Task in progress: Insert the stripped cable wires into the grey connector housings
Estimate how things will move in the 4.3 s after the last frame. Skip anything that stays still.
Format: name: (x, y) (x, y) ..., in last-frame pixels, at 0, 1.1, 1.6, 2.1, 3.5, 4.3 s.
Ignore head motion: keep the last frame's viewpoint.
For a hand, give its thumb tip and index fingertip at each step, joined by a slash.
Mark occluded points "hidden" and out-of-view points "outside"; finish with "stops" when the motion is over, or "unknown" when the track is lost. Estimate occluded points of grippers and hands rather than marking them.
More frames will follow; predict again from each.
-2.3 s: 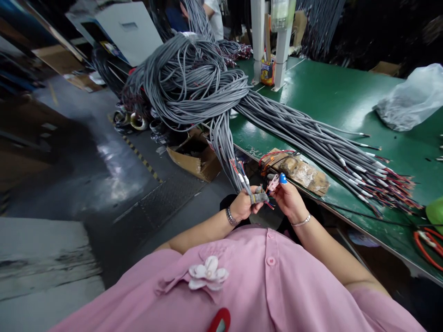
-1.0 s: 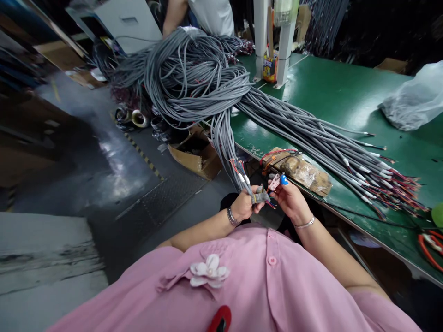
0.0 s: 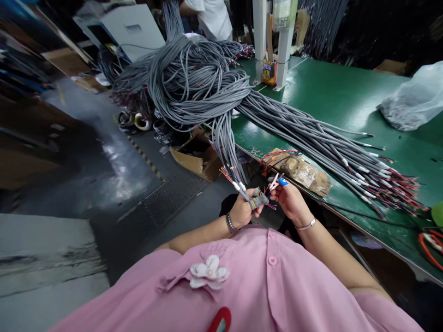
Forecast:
right hand: (282, 179)/(273, 184) (282, 179)/(275, 184) (284, 177)/(275, 180) (288, 176)/(275, 181) (289, 180)/(277, 184) (273, 194)/(270, 197)

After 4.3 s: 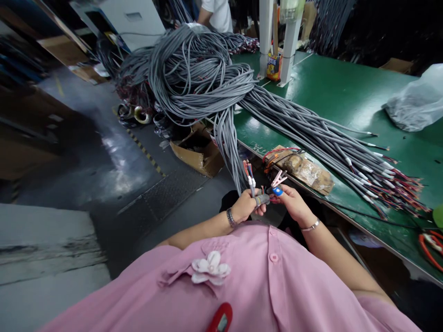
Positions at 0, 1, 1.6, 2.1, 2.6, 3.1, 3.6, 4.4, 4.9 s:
bunch of grey cables with stripped wire ends: (252, 187) (244, 189) (246, 184) (250, 183) (244, 189) (249, 189) (242, 191) (252, 192) (243, 192)
left hand: (269, 196)/(265, 203) (262, 191)/(261, 197) (267, 191)/(267, 196) (270, 191)/(269, 199) (265, 193)/(264, 198) (270, 191)/(267, 196) (262, 189)/(261, 193) (270, 190)/(266, 191) (261, 189)/(259, 194)
right hand: (276, 191)/(273, 194) (269, 194)/(272, 195) (286, 179)/(278, 184) (287, 175)/(278, 181) (287, 175)/(279, 180) (286, 175)/(280, 179) (290, 174)/(279, 180) (288, 173)/(279, 176) (295, 178)/(281, 185)

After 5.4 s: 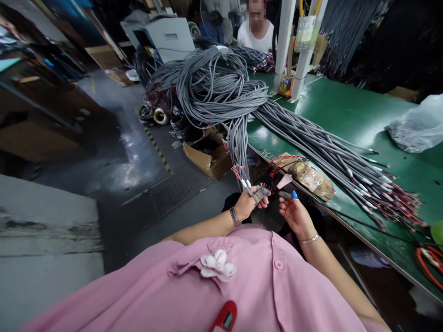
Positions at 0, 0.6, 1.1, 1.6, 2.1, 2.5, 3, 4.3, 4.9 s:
bunch of grey cables with stripped wire ends: (248, 188) (259, 201) (269, 223) (257, 207) (252, 200) (256, 201) (257, 201) (252, 202) (250, 202)
left hand: (265, 190)/(268, 196) (268, 208)/(270, 207) (274, 236)/(276, 222) (256, 210)/(264, 209) (264, 201)/(269, 197) (266, 207)/(266, 207) (271, 210)/(265, 213) (267, 206)/(264, 212) (265, 205)/(263, 212)
right hand: (293, 194)/(284, 196) (286, 216)/(284, 212) (278, 227)/(280, 221) (284, 221)/(283, 214) (267, 211)/(268, 207) (280, 201)/(278, 201) (270, 201)/(272, 204) stops

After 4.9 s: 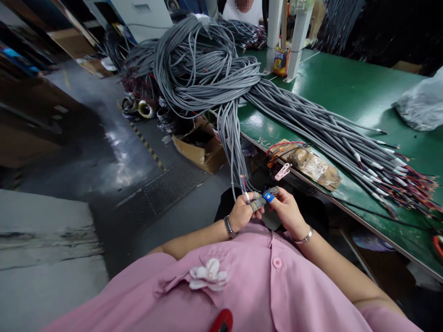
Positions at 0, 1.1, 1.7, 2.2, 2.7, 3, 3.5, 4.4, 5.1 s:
bunch of grey cables with stripped wire ends: (247, 197) (245, 196) (244, 185) (256, 176) (256, 177) (254, 179) stops
left hand: (265, 200)/(263, 207) (263, 199)/(260, 207) (261, 190)/(260, 197) (269, 183)/(269, 190) (269, 186)/(268, 193) (269, 188)/(267, 196) (268, 186)/(269, 191) (268, 187)/(268, 196) (270, 185)/(270, 193)
right hand: (266, 196)/(268, 198) (270, 195)/(269, 196) (293, 178)/(282, 184) (294, 170)/(282, 177) (292, 166)/(284, 174) (298, 166)/(282, 173) (297, 168)/(283, 175) stops

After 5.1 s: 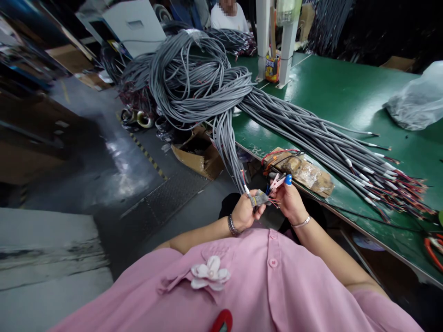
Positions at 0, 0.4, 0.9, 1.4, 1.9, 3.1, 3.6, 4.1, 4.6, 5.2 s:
bunch of grey cables with stripped wire ends: (247, 192) (248, 192) (246, 197) (245, 192) (247, 193) (247, 196) (243, 199) (258, 206) (245, 200) (248, 205)
left hand: (265, 196)/(265, 203) (265, 196)/(265, 203) (265, 200)/(263, 206) (264, 196)/(264, 202) (265, 196)/(264, 203) (265, 196)/(263, 203) (261, 200)/(258, 208) (269, 216)/(267, 218) (263, 201)/(265, 207) (267, 209)/(266, 217)
right hand: (287, 177)/(276, 183) (286, 176)/(278, 181) (287, 179)/(276, 181) (286, 180)/(281, 187) (285, 178)/(279, 183) (285, 177)/(277, 181) (287, 182)/(274, 189) (266, 208)/(267, 210) (276, 203)/(274, 198) (267, 202)/(270, 206)

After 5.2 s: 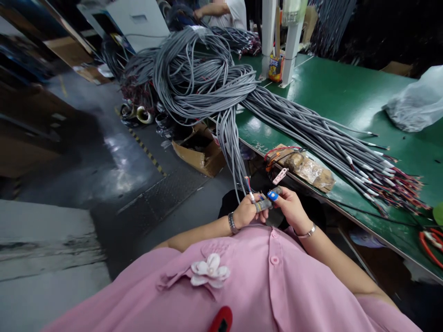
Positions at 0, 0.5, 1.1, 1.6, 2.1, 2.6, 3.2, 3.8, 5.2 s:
bunch of grey cables with stripped wire ends: (252, 197) (246, 193) (249, 185) (252, 185) (250, 185) (251, 186) (255, 182) (257, 183) (254, 196)
left hand: (271, 202)/(268, 209) (264, 194)/(266, 202) (267, 190)/(268, 193) (270, 191)/(271, 195) (267, 191)/(268, 194) (267, 191)/(268, 195) (263, 191)/(265, 195) (265, 190)/(268, 196) (269, 200)/(266, 205)
right hand: (271, 195)/(273, 199) (275, 189)/(275, 195) (285, 174)/(280, 181) (288, 170)/(281, 179) (289, 171)/(282, 178) (296, 170)/(279, 176) (292, 174)/(281, 179) (288, 170)/(279, 174) (272, 196)/(273, 191)

